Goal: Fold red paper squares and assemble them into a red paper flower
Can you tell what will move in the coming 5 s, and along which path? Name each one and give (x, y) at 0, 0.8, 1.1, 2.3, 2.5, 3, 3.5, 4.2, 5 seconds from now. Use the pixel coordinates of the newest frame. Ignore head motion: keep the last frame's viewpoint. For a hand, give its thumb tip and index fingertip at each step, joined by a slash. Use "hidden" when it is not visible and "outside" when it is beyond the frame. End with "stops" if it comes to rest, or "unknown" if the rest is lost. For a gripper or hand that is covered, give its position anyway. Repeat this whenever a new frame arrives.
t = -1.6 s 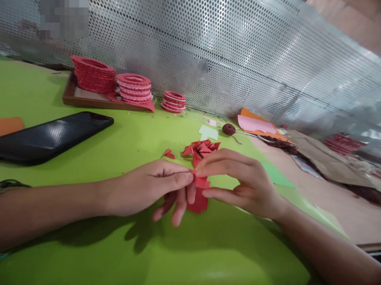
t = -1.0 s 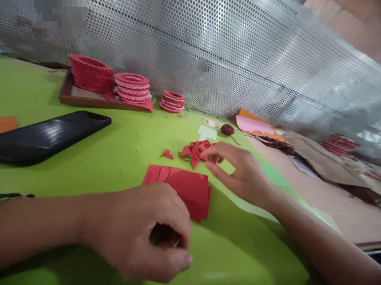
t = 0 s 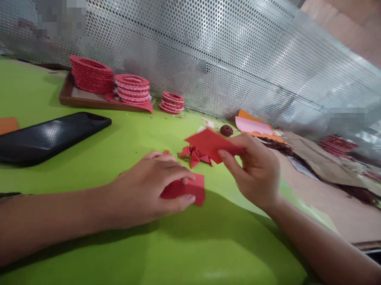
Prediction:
red paper sheet: (213, 144) (194, 177) (193, 170) (192, 169) (193, 168) (195, 170) (194, 163) (195, 166) (197, 171)
left hand: (192, 200)/(192, 185) (190, 168)/(190, 188) (195, 175)/(186, 189) (189, 168)/(188, 182) (190, 169)/(190, 182) (191, 170)/(194, 178) (189, 162)/(194, 165) (191, 166)/(192, 171) (190, 172)/(190, 184)
right hand: (223, 151)/(220, 153) (201, 174)/(201, 181) (199, 168)/(203, 163) (201, 157)/(199, 173) (200, 156)/(200, 174) (197, 162)/(210, 185) (189, 171)/(196, 194) (204, 171)/(191, 169) (201, 164)/(209, 182)

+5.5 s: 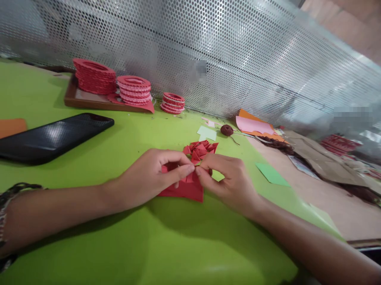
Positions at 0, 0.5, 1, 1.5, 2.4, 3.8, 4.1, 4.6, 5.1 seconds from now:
red paper sheet: (196, 169) (200, 171) (200, 167) (195, 185) (188, 162) (195, 166) (195, 163) (196, 170) (192, 175)
right hand: (197, 168)/(204, 185) (199, 177)/(200, 180) (205, 155)/(205, 174) (200, 169)/(199, 184) (207, 175)/(197, 178) (200, 163)/(202, 163) (208, 171)/(201, 176) (205, 184)/(196, 186) (195, 173)/(201, 195)

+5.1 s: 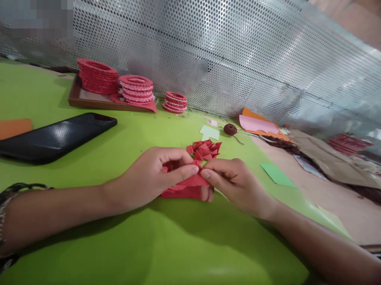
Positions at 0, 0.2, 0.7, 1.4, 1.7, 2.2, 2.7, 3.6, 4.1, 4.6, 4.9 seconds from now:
red paper sheet: (196, 176) (195, 184) (192, 177) (193, 162) (193, 163) (197, 160) (195, 159) (193, 165) (192, 164) (196, 166) (196, 168)
left hand: (196, 168)/(192, 180) (196, 170)/(191, 183) (195, 162)/(198, 170) (194, 168)/(181, 188) (195, 171)/(184, 190) (196, 164)/(186, 190) (196, 165)/(185, 189) (196, 159)/(190, 175) (201, 176)/(200, 182) (197, 165)/(193, 182) (197, 171)/(190, 186)
right hand: (199, 173)/(205, 196) (199, 179)/(212, 203) (204, 177)/(200, 181) (210, 159)/(207, 167) (203, 163)/(206, 173) (208, 167)/(209, 172) (208, 169)/(206, 170) (211, 184)/(203, 182) (202, 189)/(199, 176) (202, 174)/(206, 166) (207, 193)/(203, 181)

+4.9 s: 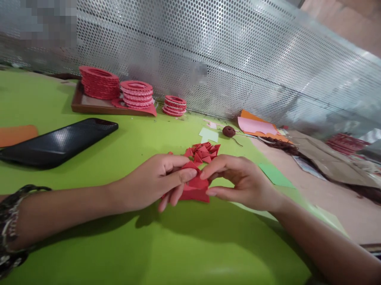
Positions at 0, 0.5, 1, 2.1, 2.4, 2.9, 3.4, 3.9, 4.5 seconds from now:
red paper sheet: (195, 170) (195, 173) (197, 175) (197, 171) (196, 171) (196, 168) (201, 170) (207, 156) hidden
left hand: (195, 173)/(189, 187) (197, 176)/(194, 191) (197, 175)/(194, 190) (198, 178)/(201, 193) (197, 176)/(196, 198) (201, 179)/(212, 192) (196, 178)/(190, 202) (185, 201)/(190, 171) (183, 194)/(187, 166)
right hand: (206, 194)/(201, 182) (200, 183)/(202, 185) (211, 191)/(200, 190) (200, 178)/(201, 173) (202, 178)/(208, 187) (201, 179)/(196, 173) (204, 171)/(205, 174) (206, 169)/(206, 156) (202, 183)/(200, 188)

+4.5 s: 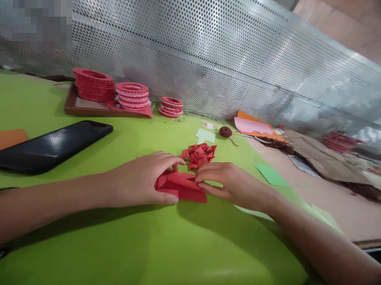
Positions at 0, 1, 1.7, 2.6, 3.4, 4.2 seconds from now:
red paper sheet: (185, 182) (182, 181) (187, 183) (190, 171) (189, 173) (190, 169)
left hand: (179, 196)/(183, 168) (185, 165)/(184, 174) (191, 177)/(194, 185) (188, 172)/(183, 178) (187, 166)/(187, 177) (188, 166)/(187, 174)
right hand: (198, 185)/(196, 190) (198, 177)/(198, 180) (195, 178)/(201, 173) (193, 167)/(195, 181) (202, 169)/(192, 174) (201, 175)/(188, 185)

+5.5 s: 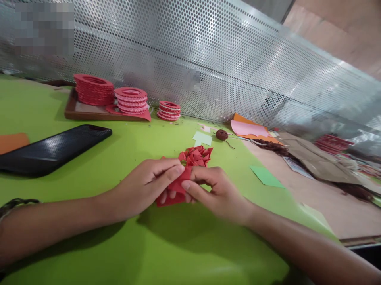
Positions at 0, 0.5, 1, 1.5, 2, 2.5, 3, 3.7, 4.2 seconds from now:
red paper sheet: (182, 180) (190, 167) (185, 173) (185, 174) (183, 170) (183, 171) (181, 172) (185, 160) (194, 168)
left hand: (184, 170)/(176, 192) (190, 176)/(188, 174) (190, 180)/(186, 191) (189, 179)/(184, 191) (188, 174)/(184, 176) (190, 178)/(188, 181) (189, 182)/(183, 182) (185, 169)/(183, 174) (187, 171)/(188, 176)
right hand: (180, 185)/(190, 201) (189, 175)/(202, 188) (183, 184)/(190, 186) (191, 177)/(187, 178) (197, 178)/(192, 184) (188, 176)/(192, 177) (187, 175)/(192, 171) (187, 172)/(193, 170) (194, 171)/(196, 167)

